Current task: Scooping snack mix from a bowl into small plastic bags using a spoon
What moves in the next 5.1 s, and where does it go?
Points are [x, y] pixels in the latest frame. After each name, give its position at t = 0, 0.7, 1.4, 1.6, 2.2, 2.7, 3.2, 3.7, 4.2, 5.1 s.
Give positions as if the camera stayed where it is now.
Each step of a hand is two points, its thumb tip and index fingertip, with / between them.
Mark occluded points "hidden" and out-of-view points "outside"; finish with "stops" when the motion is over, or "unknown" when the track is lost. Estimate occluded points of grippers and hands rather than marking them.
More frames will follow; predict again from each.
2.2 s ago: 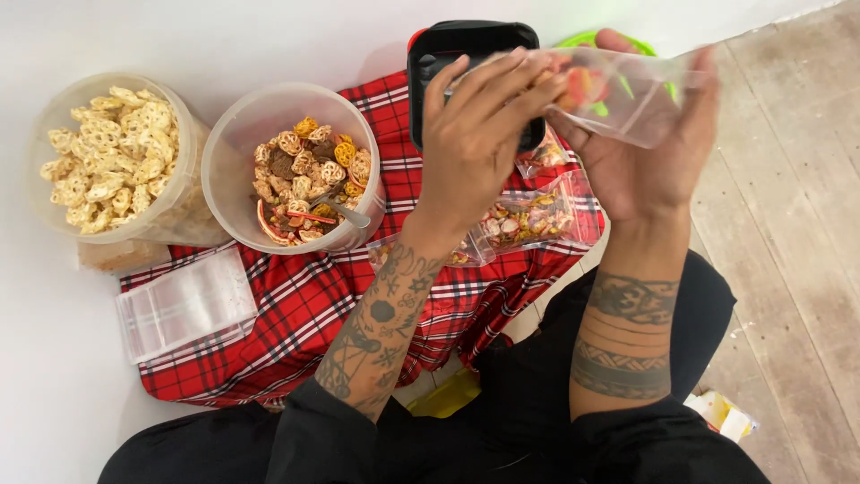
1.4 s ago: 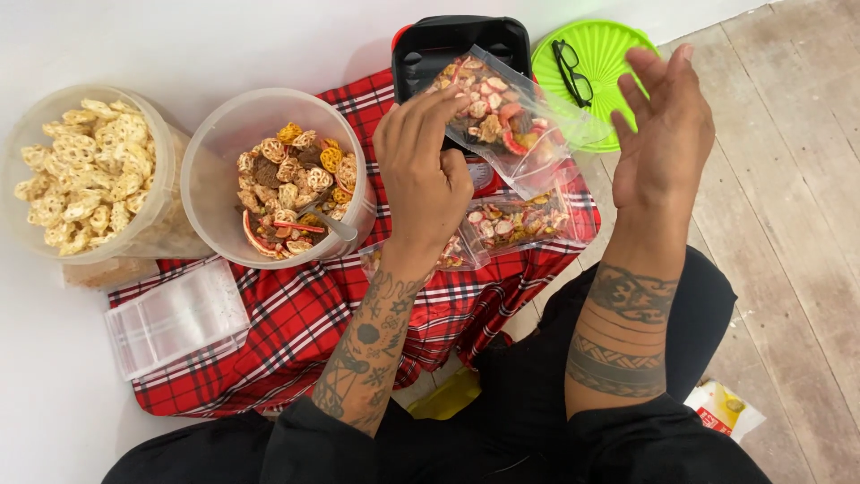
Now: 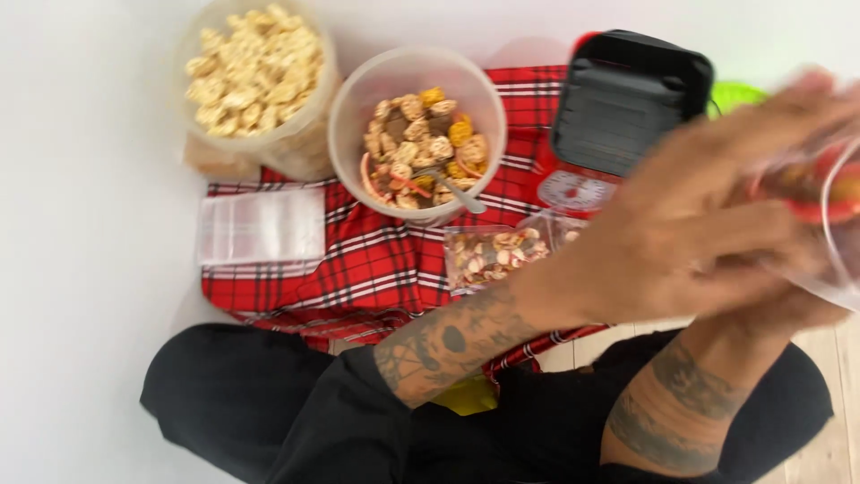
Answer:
clear zip bag of snack mix: [813, 195] [685, 189] [315, 225] [283, 242] [314, 229] [318, 231] [338, 236] [343, 235] [336, 238] [346, 241]
long metal spoon: [451, 190] [451, 190] [451, 190] [446, 193] [401, 166] [424, 161] [481, 135] [413, 164] [422, 170] [395, 208]
left hand: [785, 216]/[792, 169] [698, 277]/[636, 119] [376, 244]/[313, 166] [290, 239]/[267, 195] [353, 242]/[302, 197] [356, 250]/[298, 201] [377, 254]/[322, 197] [383, 254]/[324, 199] stops

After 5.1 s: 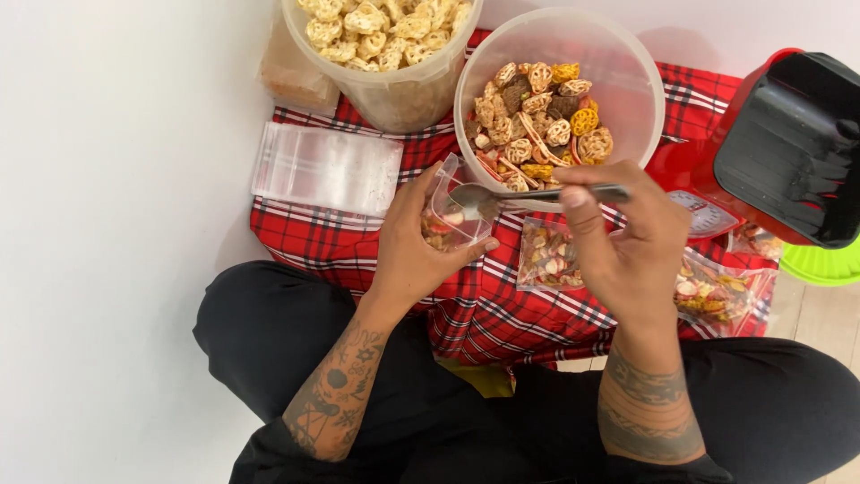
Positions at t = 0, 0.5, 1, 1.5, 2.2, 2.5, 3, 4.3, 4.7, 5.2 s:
clear zip bag of snack mix: [454, 215] [451, 221] [449, 245] [451, 245] [449, 255] [458, 227] [455, 214] [457, 222] [449, 251] [454, 213]
long metal spoon: [537, 196] [522, 204] [602, 174] [579, 185] [508, 231] [611, 154] [531, 158] [543, 191] [527, 204] [506, 205]
left hand: [492, 244]/[439, 164] [480, 244]/[447, 175] [460, 241]/[474, 198] [461, 243]/[467, 198] [466, 258]/[484, 215] [474, 246]/[473, 203] [472, 229]/[459, 185] [472, 243]/[468, 194] [451, 251]/[469, 207] [438, 228]/[460, 172]
right hand: [567, 186]/[560, 176] [550, 204]/[541, 195] [679, 189]/[667, 176] [639, 190]/[627, 183] [528, 225]/[518, 223] [674, 154]/[662, 145] [550, 165]/[543, 157] [584, 188]/[578, 187] [565, 202]/[552, 200] [552, 209]/[520, 207]

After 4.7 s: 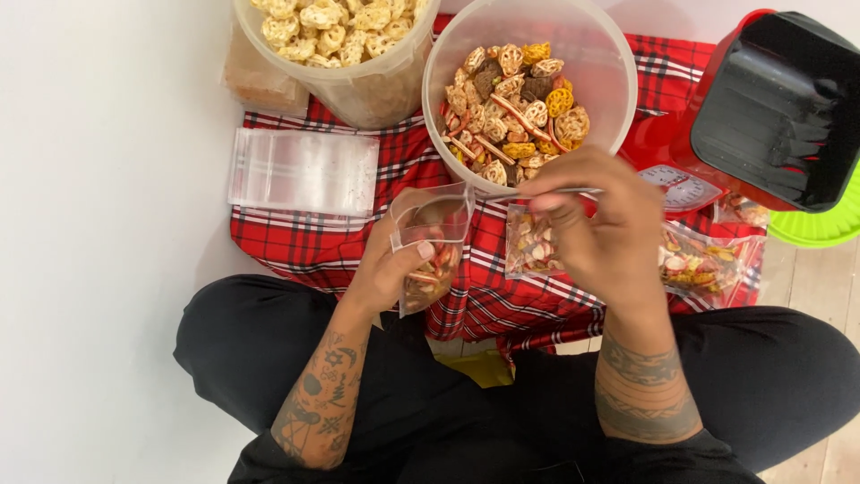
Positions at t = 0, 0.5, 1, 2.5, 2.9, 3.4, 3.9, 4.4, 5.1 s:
clear zip bag of snack mix: [430, 249] [432, 209] [419, 197] [387, 186] [389, 189] [390, 190] [396, 193] [435, 216] [443, 221]
long metal spoon: [500, 196] [481, 197] [465, 199] [533, 141] [539, 156] [549, 120] [537, 145] [612, 119] [547, 175]
left hand: [431, 248]/[447, 202] [418, 226]/[435, 166] [449, 227]/[416, 171] [416, 215]/[391, 163] [420, 212]/[396, 164] [421, 213]/[392, 168] [435, 211]/[402, 168] [453, 256]/[445, 204] [469, 257]/[451, 203]
right hand: [539, 191]/[527, 190] [529, 198]/[495, 198] [501, 189]/[476, 199] [541, 140]/[534, 139] [558, 146]/[545, 148] [565, 123]/[558, 121] [569, 131]/[562, 138] [682, 102]/[658, 105] [593, 168]/[583, 170]

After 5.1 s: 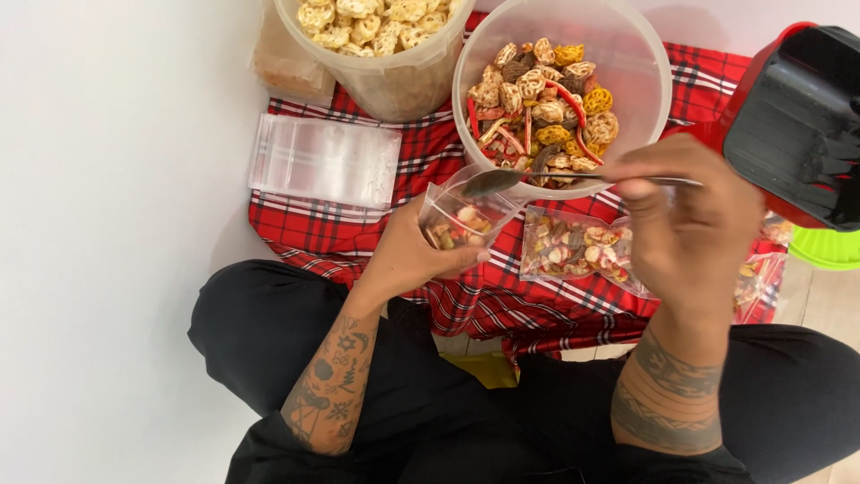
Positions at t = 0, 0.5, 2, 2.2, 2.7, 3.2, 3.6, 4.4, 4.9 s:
clear zip bag of snack mix: [464, 218] [455, 214] [442, 229] [450, 241] [460, 233] [456, 194] [453, 197] [439, 189] [393, 177]
long metal spoon: [578, 176] [563, 175] [595, 132] [613, 122] [539, 178] [506, 216] [499, 215] [487, 213] [634, 122]
left hand: [489, 256]/[473, 200] [478, 241]/[463, 199] [465, 228]/[446, 190] [454, 242]/[458, 214] [474, 245]/[471, 196] [479, 239]/[447, 164] [469, 229]/[445, 171] [452, 215]/[435, 168] [415, 190]/[373, 142]
right hand: [626, 172]/[615, 173] [608, 180]/[593, 177] [643, 125]/[632, 113] [668, 117]/[659, 106] [571, 171]/[566, 161] [526, 210]/[488, 213] [528, 204]/[486, 209] [489, 218]/[478, 215] [689, 131]/[665, 127]

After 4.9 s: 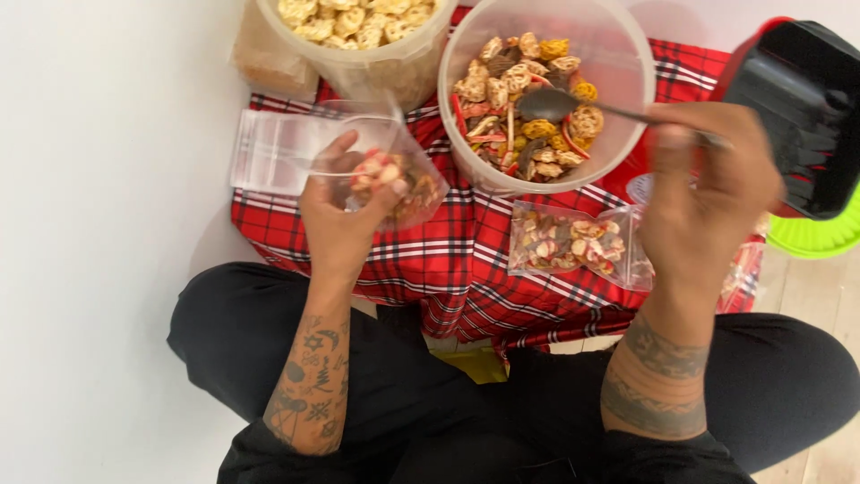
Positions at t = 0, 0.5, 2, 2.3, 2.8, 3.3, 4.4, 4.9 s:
clear zip bag of snack mix: [380, 172] [405, 193] outside [849, 177] [824, 179] [824, 179] [825, 176] outside
long metal spoon: [621, 114] [559, 168] stops
left hand: [403, 185]/[359, 137] [422, 206]/[395, 171] outside [785, 185]/outside [752, 260]/[794, 253] [752, 272]/[779, 269] [765, 286]/[826, 217] [778, 301]/[850, 225]
right hand: [675, 122]/[651, 119] [581, 194]/[576, 170] outside outside outside [859, 228]/[859, 201] outside outside

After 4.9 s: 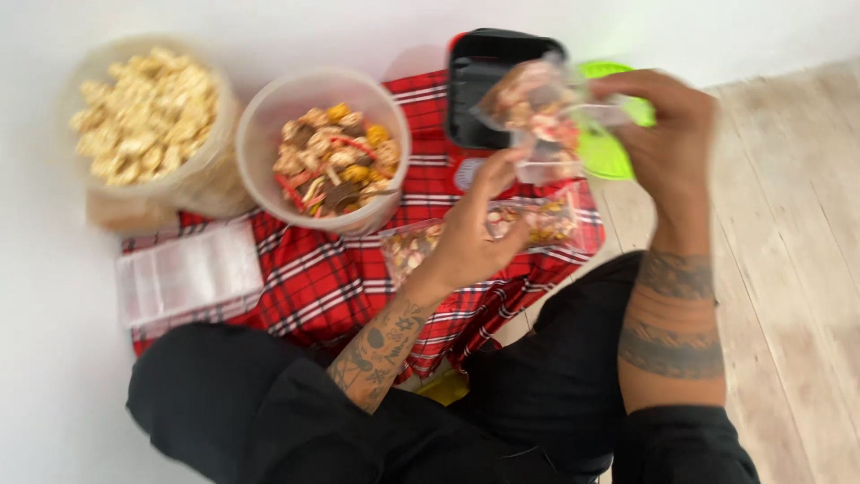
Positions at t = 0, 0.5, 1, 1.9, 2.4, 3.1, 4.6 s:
clear zip bag of snack mix: [544, 118] [541, 201] [453, 208] [166, 239] [213, 231] [259, 221] [235, 219]
long metal spoon: [370, 195] [370, 195] [370, 195] [338, 178] [344, 150] [356, 136] [346, 167]
left hand: [530, 220]/[523, 150] [527, 267]/[485, 151] [473, 249]/[447, 168] [185, 239]/[123, 219] [221, 214]/[179, 183] [299, 236]/[228, 187] [266, 219]/[212, 190]
right hand: [580, 105]/[594, 89] [595, 155]/[603, 159] [504, 180]/[500, 179] [321, 173]/[326, 168] [343, 121]/[333, 128] [362, 101]/[355, 109] [342, 160]/[332, 160]

